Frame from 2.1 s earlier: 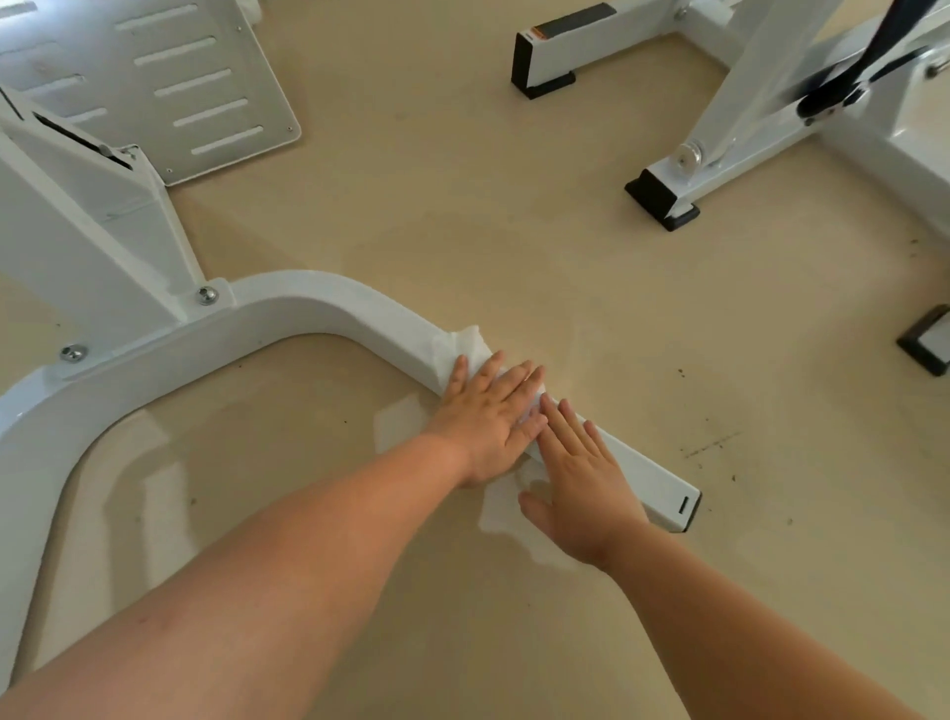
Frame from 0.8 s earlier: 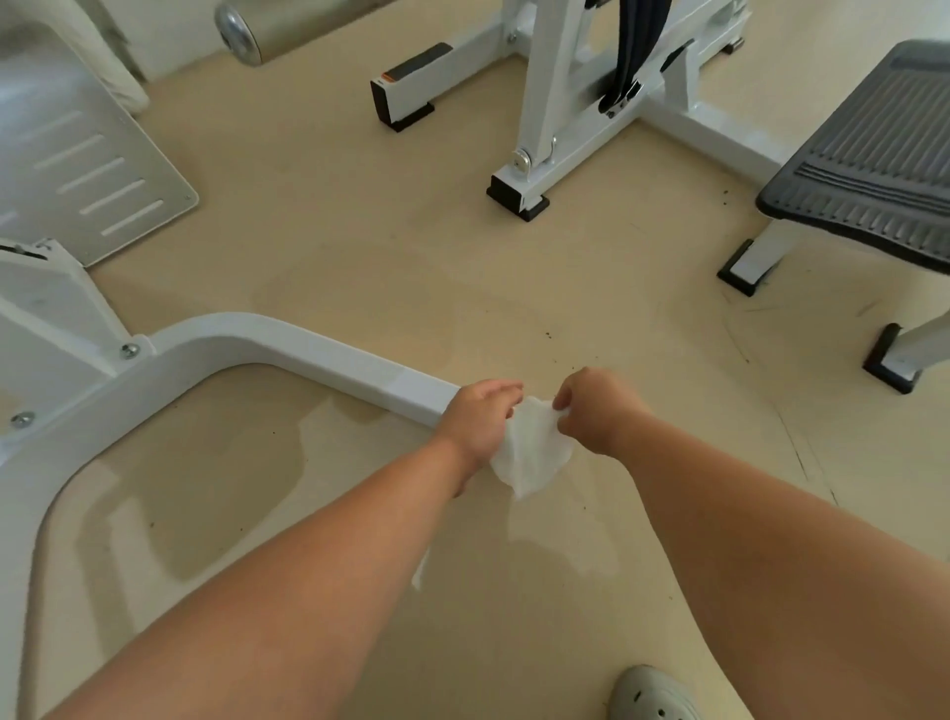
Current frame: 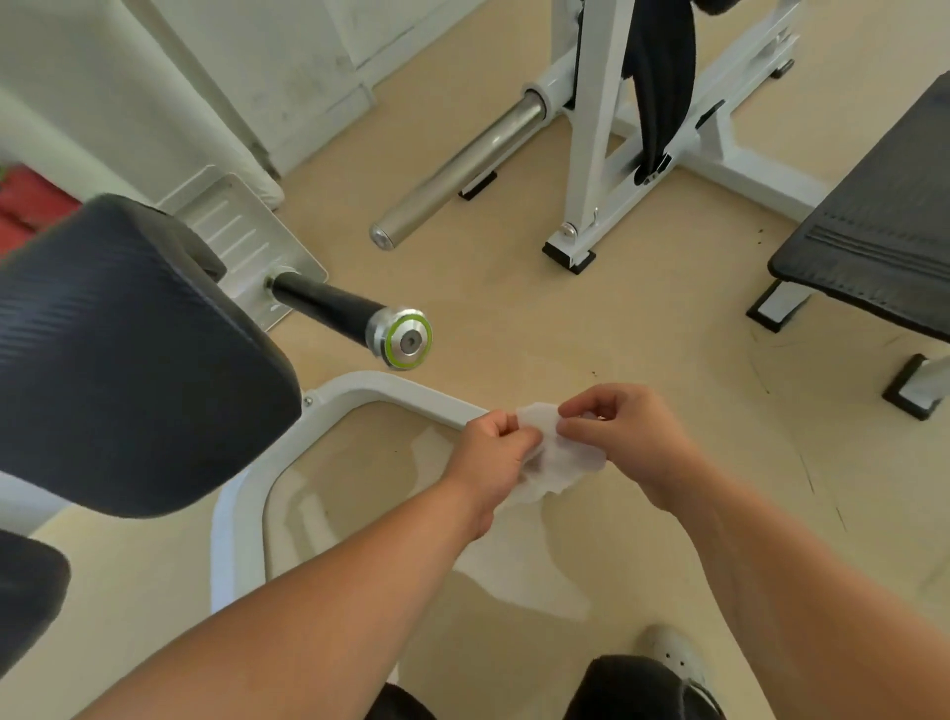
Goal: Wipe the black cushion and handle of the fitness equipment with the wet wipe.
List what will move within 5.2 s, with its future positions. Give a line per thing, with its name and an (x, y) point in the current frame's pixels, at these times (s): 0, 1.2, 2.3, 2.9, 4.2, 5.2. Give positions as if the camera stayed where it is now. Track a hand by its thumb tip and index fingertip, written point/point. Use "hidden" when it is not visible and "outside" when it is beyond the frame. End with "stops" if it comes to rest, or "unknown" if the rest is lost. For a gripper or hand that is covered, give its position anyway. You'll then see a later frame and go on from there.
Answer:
white wet wipe: (552, 451) hidden outside outside (210, 314) (179, 340)
left hand: (537, 441)/(534, 447) outside outside outside (146, 312)/(142, 338) (153, 339)/(174, 349)

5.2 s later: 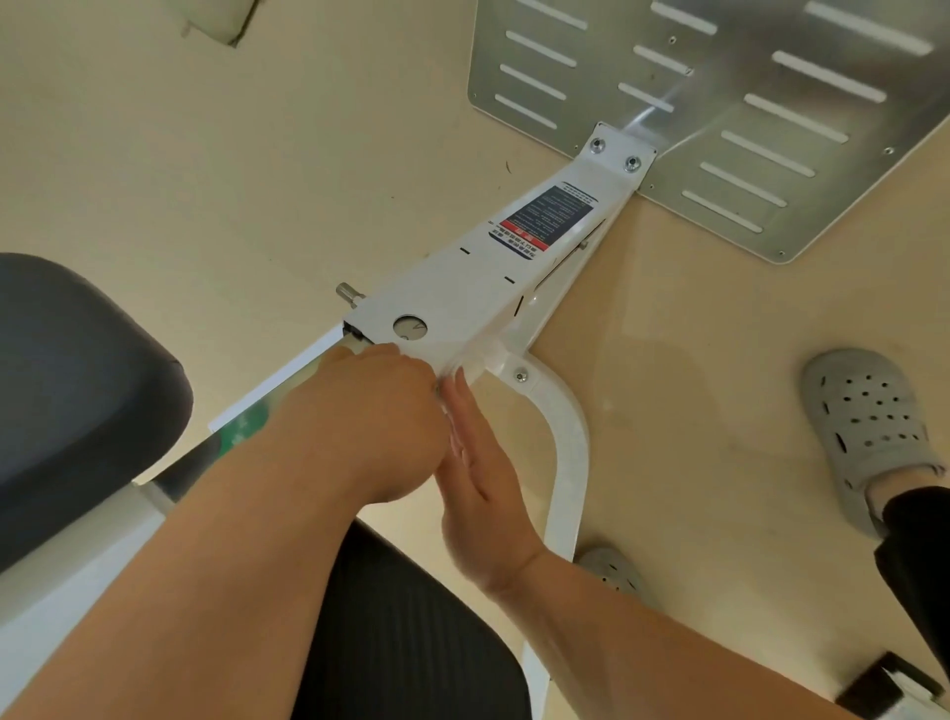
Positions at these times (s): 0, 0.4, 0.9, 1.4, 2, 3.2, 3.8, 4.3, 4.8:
white wet wipe: (447, 389) (475, 358) (511, 314) (525, 295) hidden (624, 243) (639, 202) (652, 183) (607, 242)
left hand: (413, 392)/(431, 384) (406, 392)/(423, 397) (395, 398)/(419, 398) (483, 276)/(471, 249) (530, 263)/(505, 235) (563, 243)/(538, 183) (574, 236)/(552, 209) stops
right hand: (430, 429)/(450, 370) (464, 367)/(489, 315) (486, 331)/(489, 299) (510, 298)/(532, 258) (529, 321)/(545, 276) (595, 266)/(601, 241) (618, 193)/(594, 198) (648, 143)/(618, 172) (632, 220)/(585, 235)

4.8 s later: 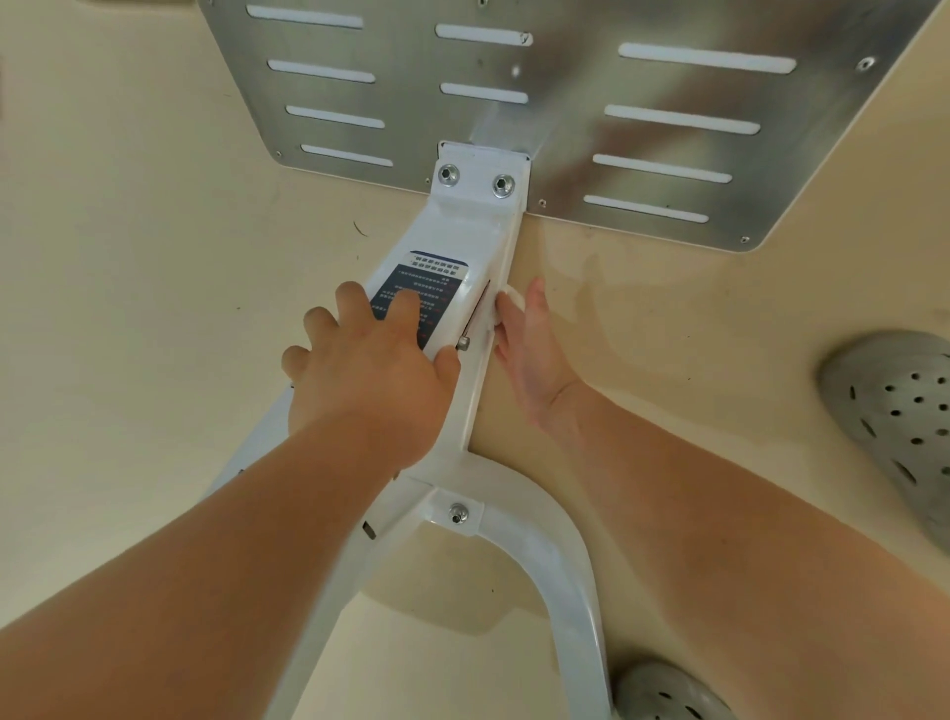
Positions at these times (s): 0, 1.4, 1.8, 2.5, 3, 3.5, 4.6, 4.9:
white wet wipe: (508, 301) (486, 360) (487, 347) (476, 470) (535, 508) (591, 545) hidden hidden
left hand: (441, 339)/(401, 312) (444, 341)/(403, 311) (440, 341)/(400, 313) (435, 331)/(395, 309) (521, 524)/(522, 528) (495, 609)/(530, 534) unknown
right hand: (524, 274)/(481, 291) (531, 330)/(472, 345) (536, 298)/(456, 325) (489, 436)/(462, 474) (526, 532)/(513, 498) (560, 582)/(573, 537) unknown

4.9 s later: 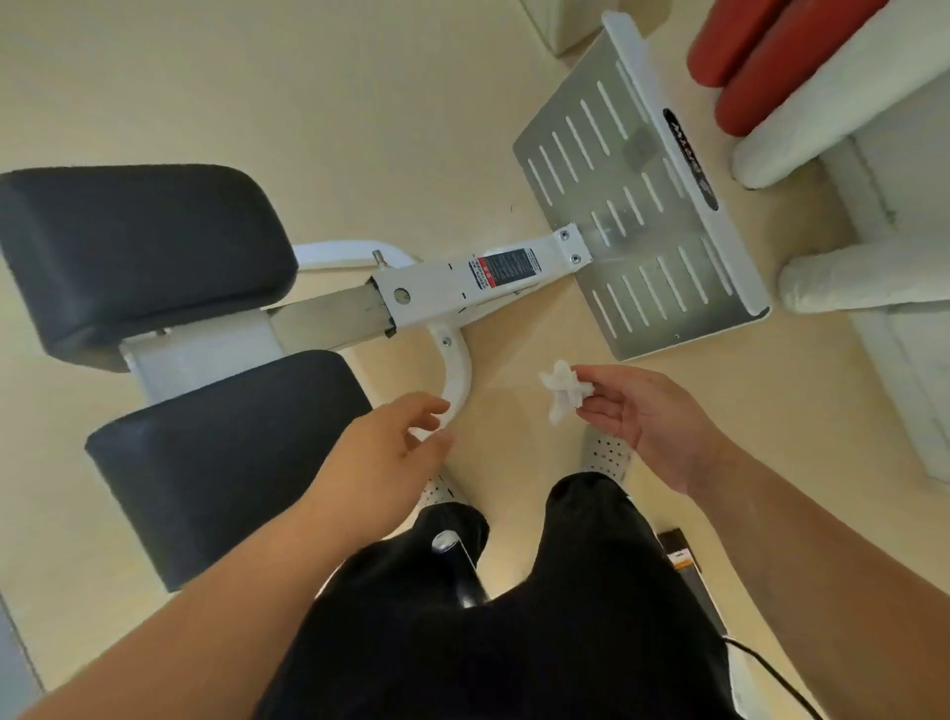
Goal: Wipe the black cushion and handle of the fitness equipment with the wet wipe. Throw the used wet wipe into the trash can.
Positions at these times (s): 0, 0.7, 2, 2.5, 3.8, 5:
white wet wipe: (564, 389) (205, 406) outside outside outside outside
left hand: (448, 424)/(455, 393) (13, 597)/(20, 608) outside outside outside outside
right hand: (596, 375)/(569, 373) (228, 373)/(190, 379) outside outside outside outside

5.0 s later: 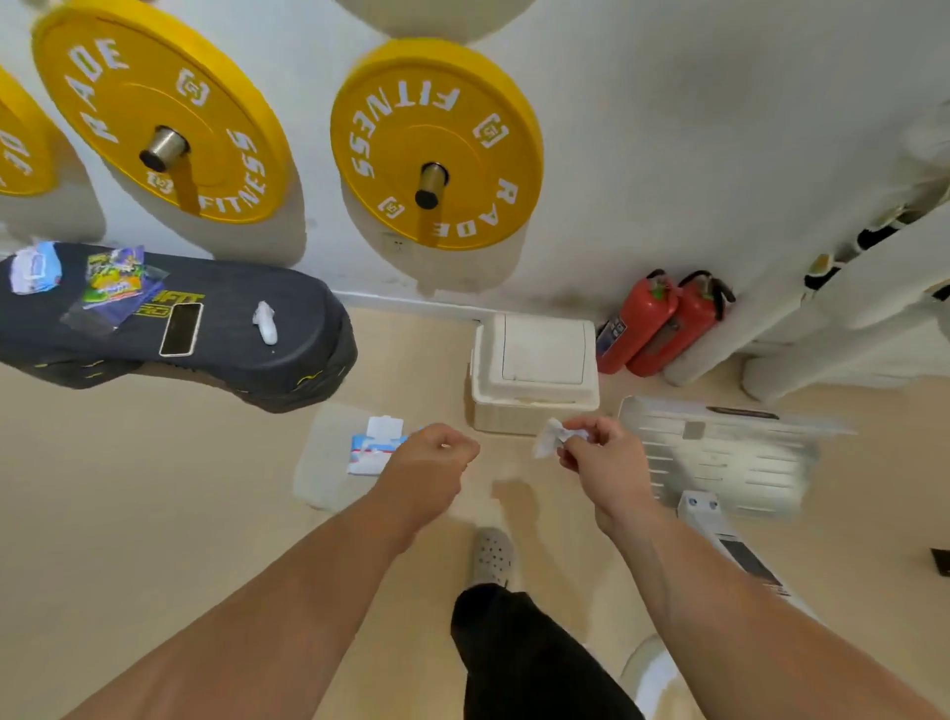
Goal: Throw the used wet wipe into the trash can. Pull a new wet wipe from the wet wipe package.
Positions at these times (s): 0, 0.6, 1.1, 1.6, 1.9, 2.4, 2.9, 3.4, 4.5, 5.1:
white wet wipe: (555, 438) (568, 376) hidden hidden hidden hidden hidden hidden hidden hidden
white trash can swing lid: (542, 352) (543, 359) (554, 360) (598, 363) stops
left hand: (469, 441)/(475, 448) (524, 368)/(529, 361) (516, 365)/(527, 360) (389, 416)/(392, 411) (365, 460)/(369, 443) (374, 450)/(373, 443) (375, 458)/(383, 450) (370, 471)/(381, 456) (360, 479)/(374, 457) (367, 471)/(378, 447)
right hand: (571, 449)/(562, 431) (557, 375)/(553, 367) (556, 374)/(549, 366) (438, 426)/(434, 424) (400, 452)/(400, 447) (387, 448)/(387, 448) (386, 455)/(384, 455) (389, 444)/(391, 453) (403, 469)/(398, 463) (392, 446)/(392, 449)

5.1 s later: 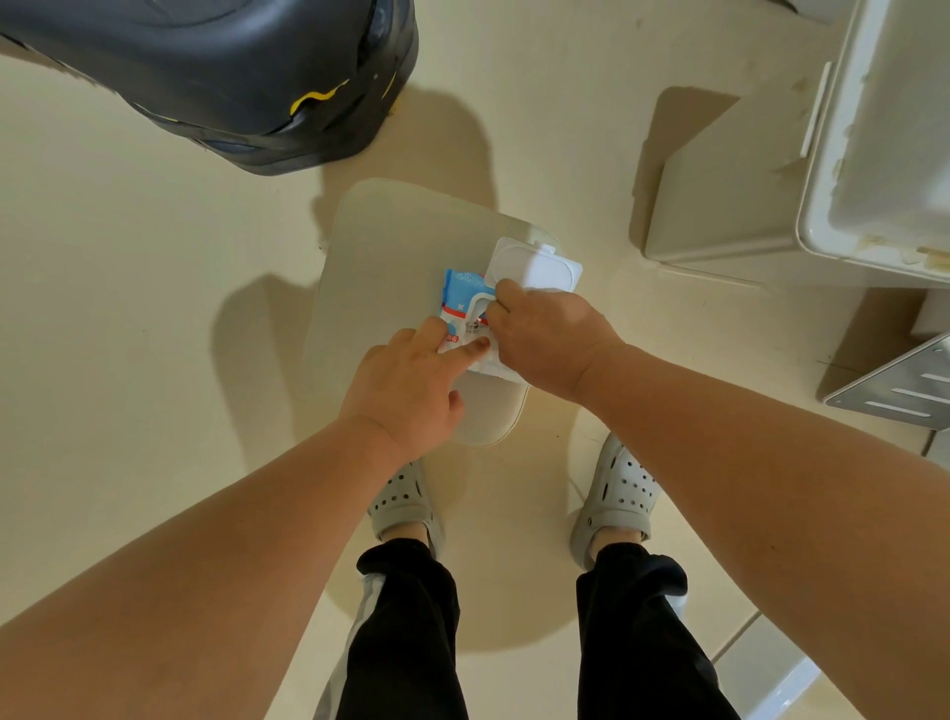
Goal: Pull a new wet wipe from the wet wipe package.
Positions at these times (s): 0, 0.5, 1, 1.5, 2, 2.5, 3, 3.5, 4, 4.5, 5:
blue and white wet wipe package: (487, 322) (503, 328) (493, 321) (506, 325) (497, 322) (519, 338) (507, 329) (454, 337) (455, 340) (467, 336) hidden
white wet wipe: hidden hidden hidden hidden hidden (523, 331) (516, 322) (500, 296) (522, 284) (685, 317) hidden
left hand: (458, 383)/(481, 325) (461, 389)/(478, 333) (465, 380)/(485, 320) (463, 383)/(482, 327) (465, 381)/(484, 325) (469, 379)/(491, 328) (454, 395)/(481, 348) (396, 400)/(408, 352) (446, 385)/(428, 337) (493, 356)/(496, 333) unknown
right hand: (516, 328)/(507, 323) (538, 321)/(548, 320) (528, 347)/(525, 343) (530, 331)/(532, 318) (526, 338)/(518, 327) (544, 322)/(547, 333) (514, 324)/(527, 331) (527, 253)/(529, 268) (592, 180)/(601, 216) (743, 184)/(715, 229) unknown

